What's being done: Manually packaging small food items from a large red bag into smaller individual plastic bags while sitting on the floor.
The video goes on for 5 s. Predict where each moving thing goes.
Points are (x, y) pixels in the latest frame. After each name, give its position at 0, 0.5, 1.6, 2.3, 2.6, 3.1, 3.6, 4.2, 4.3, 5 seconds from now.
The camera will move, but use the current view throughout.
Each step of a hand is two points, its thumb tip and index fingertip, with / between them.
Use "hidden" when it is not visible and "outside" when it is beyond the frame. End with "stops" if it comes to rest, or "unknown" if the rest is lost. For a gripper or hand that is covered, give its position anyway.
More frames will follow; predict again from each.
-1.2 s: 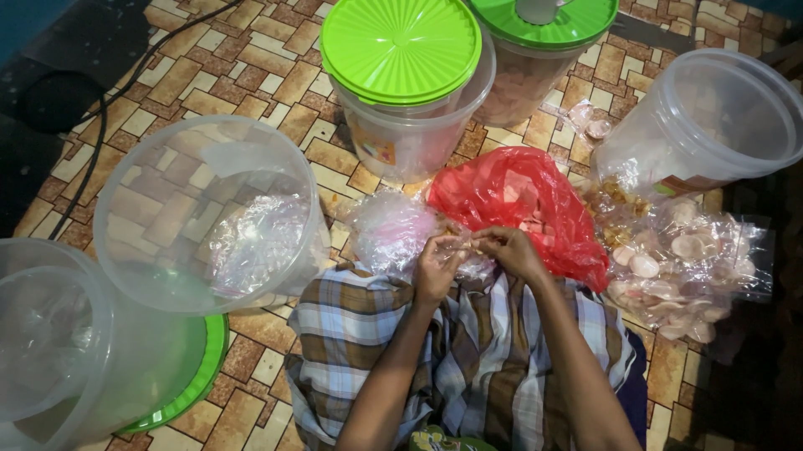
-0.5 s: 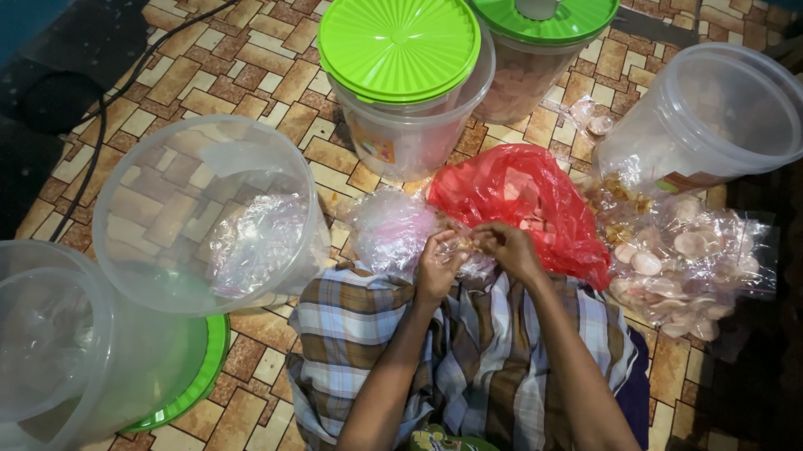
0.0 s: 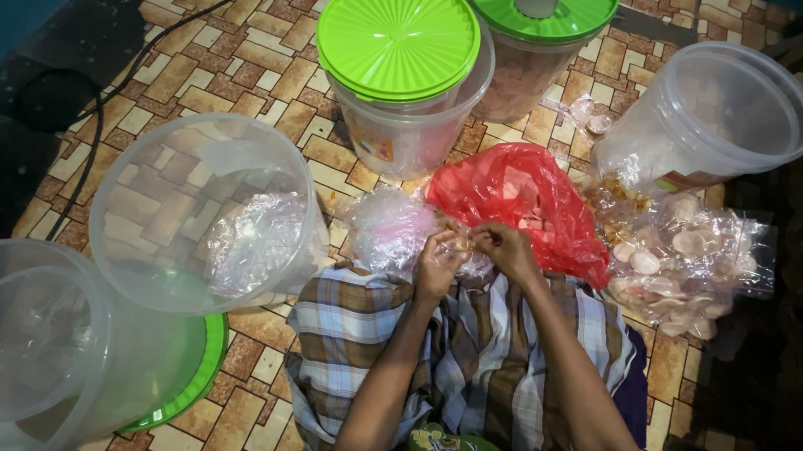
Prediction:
small clear plastic snack bag: (460, 244) (462, 246) (458, 250) (459, 246) (463, 248) (463, 251) (466, 252) (471, 252) (472, 253) (480, 264)
small yellow snack piece: hidden hidden hidden hidden (495, 247) (478, 249) hidden hidden hidden hidden
left hand: (465, 255)/(447, 230) (473, 259)/(459, 232) (460, 253)/(443, 229) (459, 250)/(450, 228) (461, 250)/(453, 228) (466, 254)/(457, 230) (471, 259)/(464, 232) (464, 251)/(459, 230) (453, 247)/(452, 230) (467, 263)/(463, 245)
right hand: (471, 248)/(468, 231) (469, 250)/(470, 231) (478, 258)/(472, 244) (466, 267)/(467, 258) (495, 248)/(498, 236) (479, 251)/(484, 236) (474, 254)/(478, 242) (482, 256)/(486, 248) (486, 255)/(490, 248) (504, 263)/(509, 258)

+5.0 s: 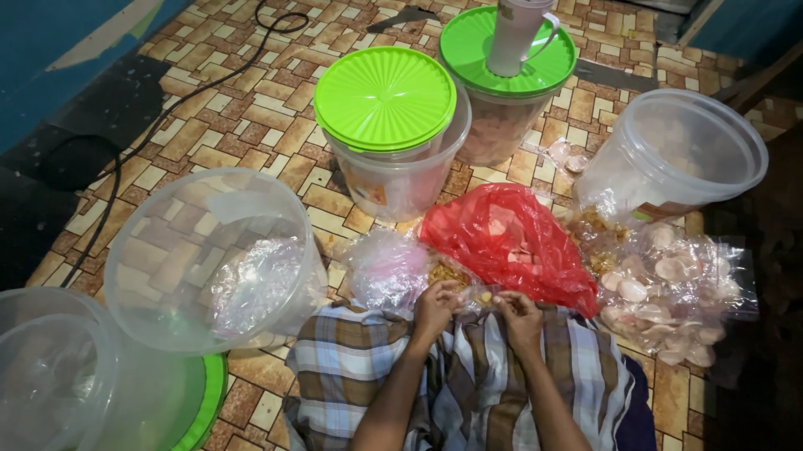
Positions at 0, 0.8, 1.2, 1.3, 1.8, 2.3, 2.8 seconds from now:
right hand: (497, 295)/(501, 290) (481, 302)/(482, 294) (477, 304)/(477, 295) (476, 304)/(474, 295) (474, 307)/(475, 299) stops

